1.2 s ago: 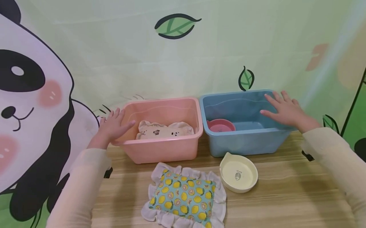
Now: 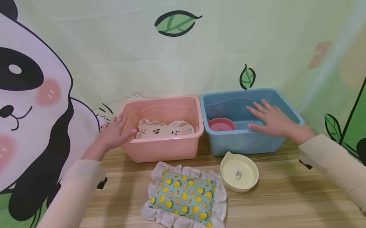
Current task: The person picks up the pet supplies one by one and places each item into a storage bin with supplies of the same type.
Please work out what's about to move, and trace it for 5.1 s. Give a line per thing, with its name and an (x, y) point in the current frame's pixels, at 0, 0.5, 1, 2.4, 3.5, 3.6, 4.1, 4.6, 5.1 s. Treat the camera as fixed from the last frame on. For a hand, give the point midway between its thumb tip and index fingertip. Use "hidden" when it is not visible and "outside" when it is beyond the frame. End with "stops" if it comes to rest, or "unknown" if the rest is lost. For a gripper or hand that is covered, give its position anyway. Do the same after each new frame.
left hand: (134, 121) (133, 124) (132, 127) (126, 130) stops

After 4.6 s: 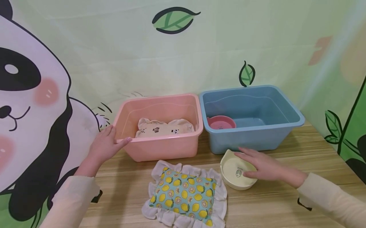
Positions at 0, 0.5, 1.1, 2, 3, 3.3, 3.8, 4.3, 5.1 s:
right hand: (232, 159) (235, 160) (239, 158) (241, 157) stops

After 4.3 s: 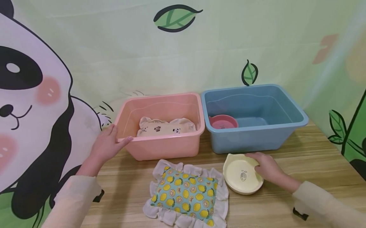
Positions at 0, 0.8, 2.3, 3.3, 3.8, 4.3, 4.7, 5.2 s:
cream cat-shaped pet bowl: (243, 174) (246, 175) (246, 170) (244, 166) (244, 163) (245, 161) (246, 158) (246, 154)
right hand: (245, 156) (245, 156) (244, 149) (240, 145) (240, 142) (241, 140) (242, 137) (242, 133)

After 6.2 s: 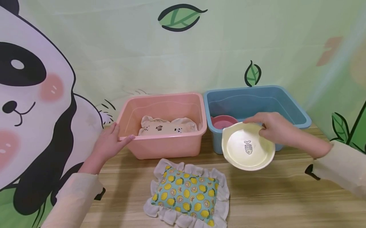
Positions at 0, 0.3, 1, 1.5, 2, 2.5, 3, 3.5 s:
cream cat-shaped pet bowl: (248, 146) (247, 142) (246, 136) (247, 132) (246, 127) (246, 124) (245, 120) (247, 117)
right hand: (246, 126) (245, 122) (244, 117) (245, 113) (244, 109) (243, 106) (244, 103) (245, 100)

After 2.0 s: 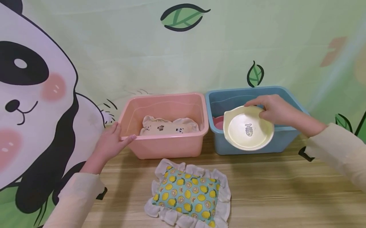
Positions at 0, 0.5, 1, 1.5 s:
cream cat-shaped pet bowl: (249, 128) (248, 124) (248, 121) (249, 117)
right hand: (246, 110) (245, 107) (246, 104) (247, 101)

